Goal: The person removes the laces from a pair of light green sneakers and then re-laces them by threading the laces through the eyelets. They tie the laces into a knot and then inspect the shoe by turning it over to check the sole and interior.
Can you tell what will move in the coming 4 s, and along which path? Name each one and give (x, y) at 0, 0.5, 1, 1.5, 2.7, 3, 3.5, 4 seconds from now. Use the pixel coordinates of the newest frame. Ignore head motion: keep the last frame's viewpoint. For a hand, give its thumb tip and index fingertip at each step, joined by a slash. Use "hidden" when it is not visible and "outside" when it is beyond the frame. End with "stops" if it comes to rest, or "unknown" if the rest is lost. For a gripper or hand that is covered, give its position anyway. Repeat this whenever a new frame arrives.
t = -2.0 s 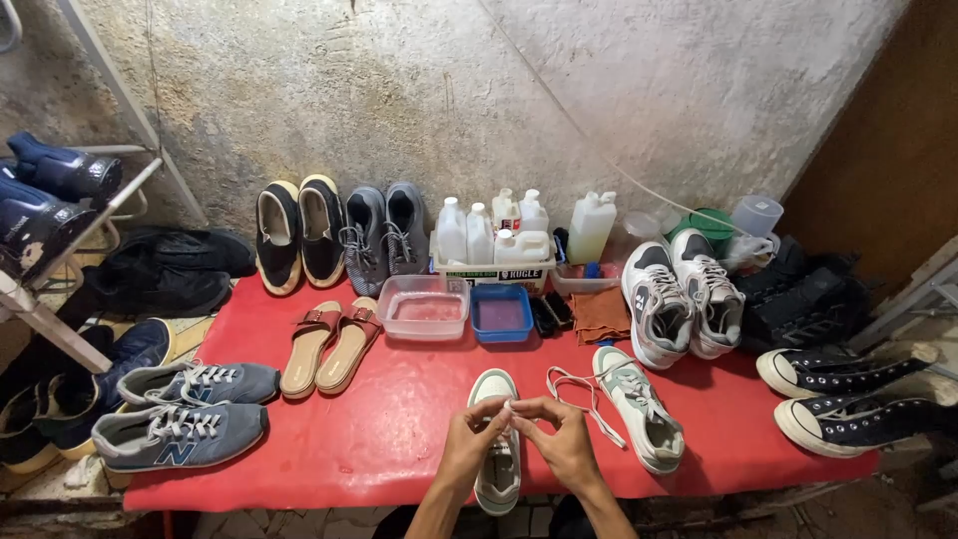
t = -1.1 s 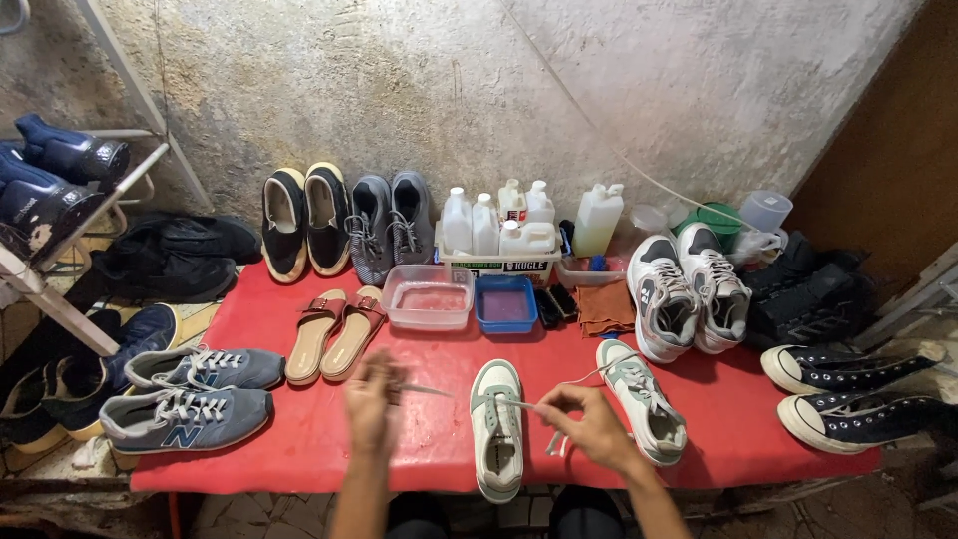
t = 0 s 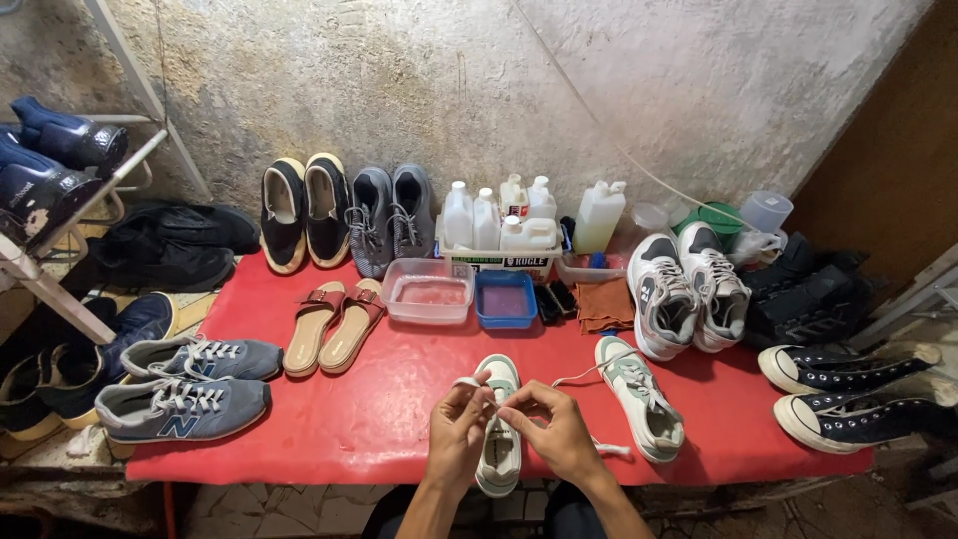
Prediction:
white shoelace: (516, 410) (502, 404) (448, 429) (431, 462) (566, 484) (519, 485) (518, 468) (547, 446)
left hand: (484, 394)/(487, 393) (421, 372)/(424, 366) (231, 393)/(230, 388) (86, 433)/(88, 432) (456, 443)/(458, 439) (516, 456)/(519, 452) (519, 459)/(525, 456) (532, 466)/(541, 476)
right hand: (498, 412)/(501, 410) (521, 417)/(526, 424) (637, 428)/(649, 452) (708, 446)/(701, 445) (587, 457)/(578, 460) (534, 460)/(528, 454) (534, 450)/(539, 447) (584, 420)/(589, 394)

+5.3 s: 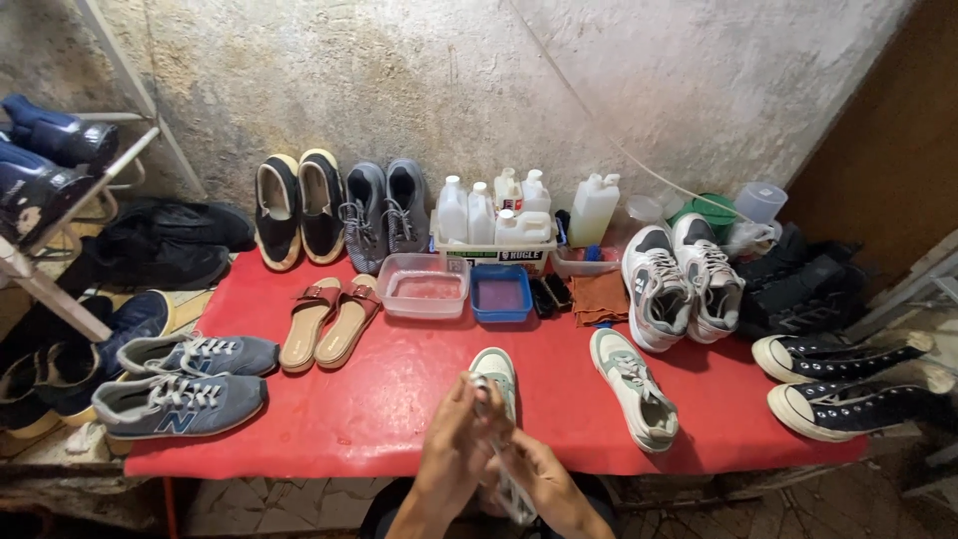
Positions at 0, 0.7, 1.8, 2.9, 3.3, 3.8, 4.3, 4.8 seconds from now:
light green and white sneaker: (495, 386) (495, 386) (495, 386) (488, 408) (381, 394) (355, 391) (357, 402) (357, 402)
light green and white sneaker: (635, 389) (635, 389) (635, 389) (631, 384) (632, 384) (508, 407) (489, 415) (495, 416)
white shoelace: (504, 472) (507, 471) (336, 397) (282, 416) stops
white shoelace: (632, 373) (632, 373) (632, 373) (632, 373) (627, 367) (504, 391) (486, 402) (494, 401)
left hand: (475, 388)/(485, 401) (497, 471)/(507, 443) (339, 392)/(339, 394) (474, 425)/(474, 398) (360, 405)/(360, 388) (375, 400)/(364, 375) (491, 428)/(487, 410) (489, 415)/(498, 410)
right hand: (502, 451)/(473, 431) (508, 447)/(517, 480) (525, 488)/(518, 487) (635, 433)/(643, 419) (640, 438)/(644, 425) (500, 470)/(504, 460) (514, 436)/(517, 425) (499, 411)/(498, 410)

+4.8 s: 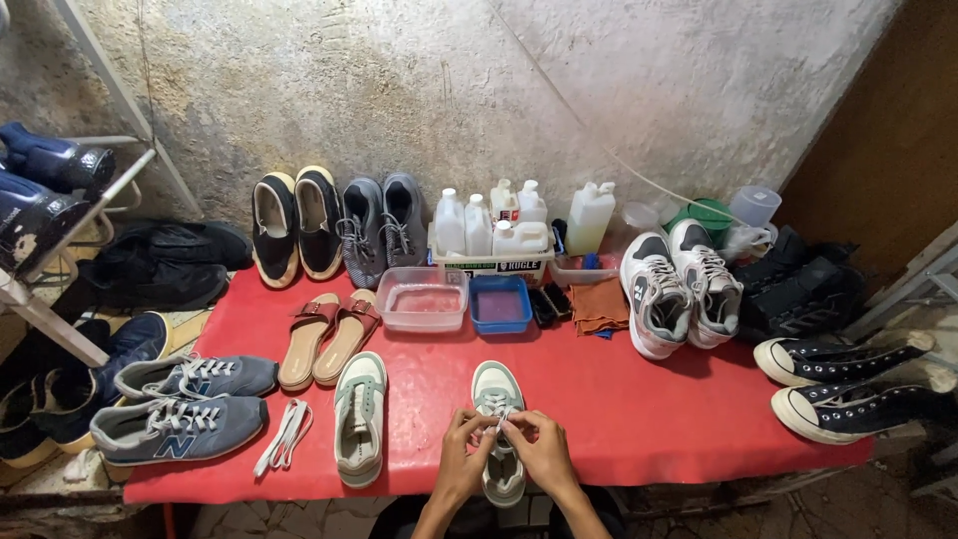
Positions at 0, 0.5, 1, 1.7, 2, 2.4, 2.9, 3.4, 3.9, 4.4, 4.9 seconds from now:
left hand: (494, 429)/(502, 423) (504, 429)/(500, 426) (501, 427)/(500, 430) (500, 427)/(499, 431) (500, 428)/(500, 431) (499, 430)/(499, 432) (500, 428)/(500, 429) (440, 394)/(445, 411) (473, 437)/(470, 436) (497, 433)/(494, 434) (491, 424)/(491, 438)
right hand: (503, 424)/(502, 423) (504, 423)/(506, 425) (521, 411)/(516, 419) (535, 403)/(529, 407) (503, 421)/(517, 423) (503, 427)/(505, 430) (523, 412)/(525, 412) (496, 432)/(494, 425) (495, 434)/(494, 429) (495, 434)/(501, 434) (508, 421)/(506, 430)

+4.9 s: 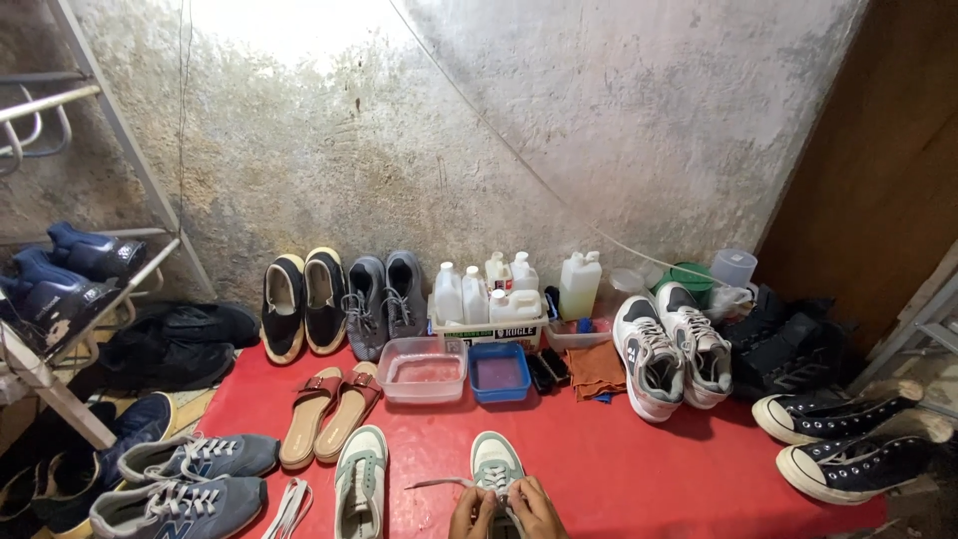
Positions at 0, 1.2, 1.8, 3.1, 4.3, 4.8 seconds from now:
white shoelace: (489, 482) (503, 496) (505, 485) (502, 492) (510, 489) (488, 485)
left hand: (493, 491)/(494, 507) (294, 418)/(318, 435) (502, 514)/(494, 495) (490, 510)/(479, 504) (515, 507)/(511, 495) (440, 480)/(440, 470)
right hand: (510, 487)/(509, 498) (693, 387)/(674, 398) (503, 504)/(519, 491) (522, 506)/(534, 520) (519, 505)/(526, 510) (520, 502)/(526, 511)

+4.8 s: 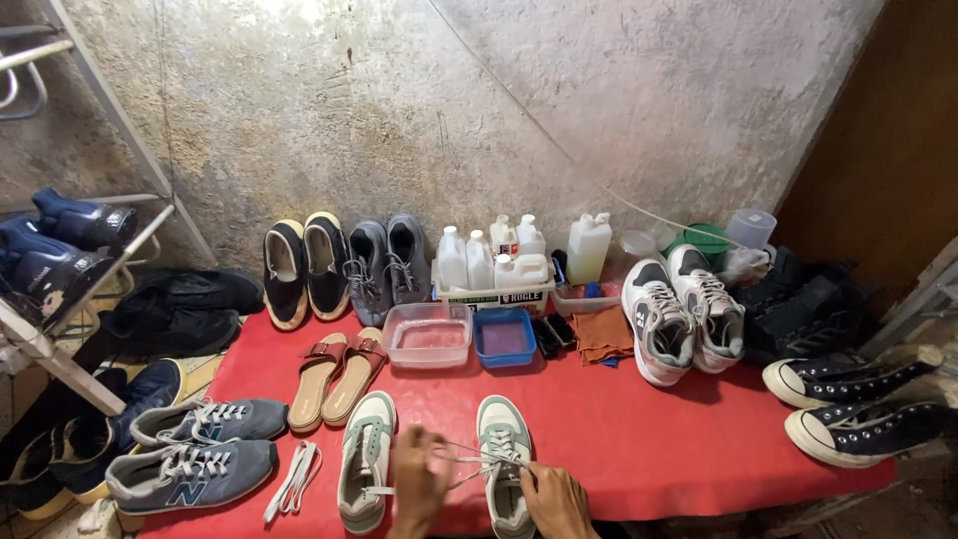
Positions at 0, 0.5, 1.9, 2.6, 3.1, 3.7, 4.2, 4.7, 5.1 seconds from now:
white shoelace: (491, 455) (503, 453) (491, 455) (489, 455) (515, 449) (503, 451) (505, 452) (507, 450) (498, 449)
left hand: (443, 450)/(443, 441) (503, 467)/(497, 458) (488, 478)/(485, 480) (486, 477)/(483, 480) (485, 479)/(482, 481) (505, 468)/(502, 461) (486, 449)/(479, 448) (514, 462)/(511, 445) (473, 443)/(472, 440)
right hand: (523, 471)/(529, 480) (523, 472)/(532, 488) (491, 474)/(497, 472) (491, 473)/(497, 469) (584, 418)/(582, 426) (514, 476)/(522, 474) (521, 466)/(524, 470) stops

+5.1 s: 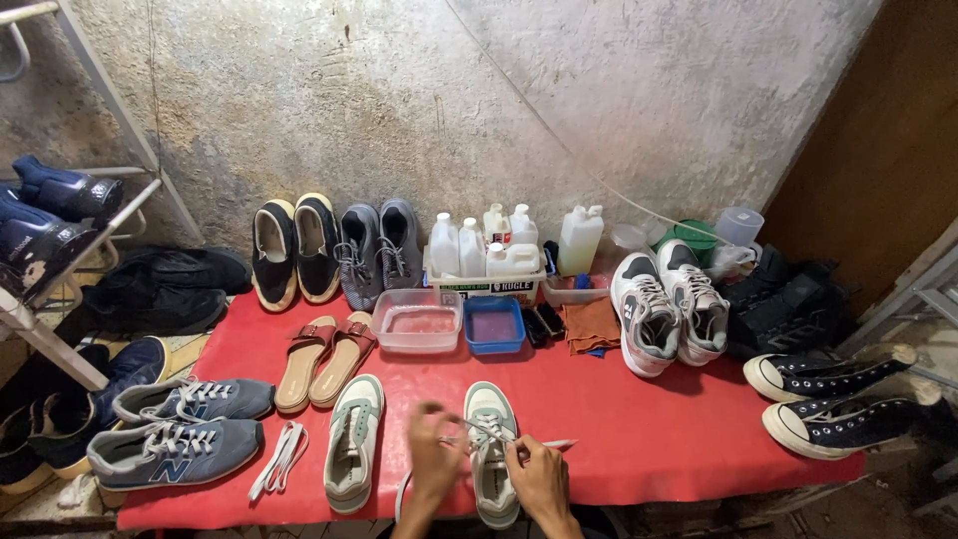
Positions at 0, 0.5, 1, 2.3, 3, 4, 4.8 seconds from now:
white shoelace: (485, 433) (486, 434) (484, 434) (480, 437) (471, 438) (487, 435) (506, 437)
left hand: (461, 426)/(459, 423) (478, 438)/(474, 432) (462, 426)/(457, 428) (471, 455)/(466, 458) (466, 456)/(461, 460) (471, 456)/(467, 461) (474, 455)/(467, 454)
right hand: (509, 445)/(512, 455) (507, 447)/(510, 455) (510, 447)/(511, 456) (496, 426)/(498, 427) (470, 451)/(471, 444) (502, 430)/(506, 430) (598, 405)/(605, 402)

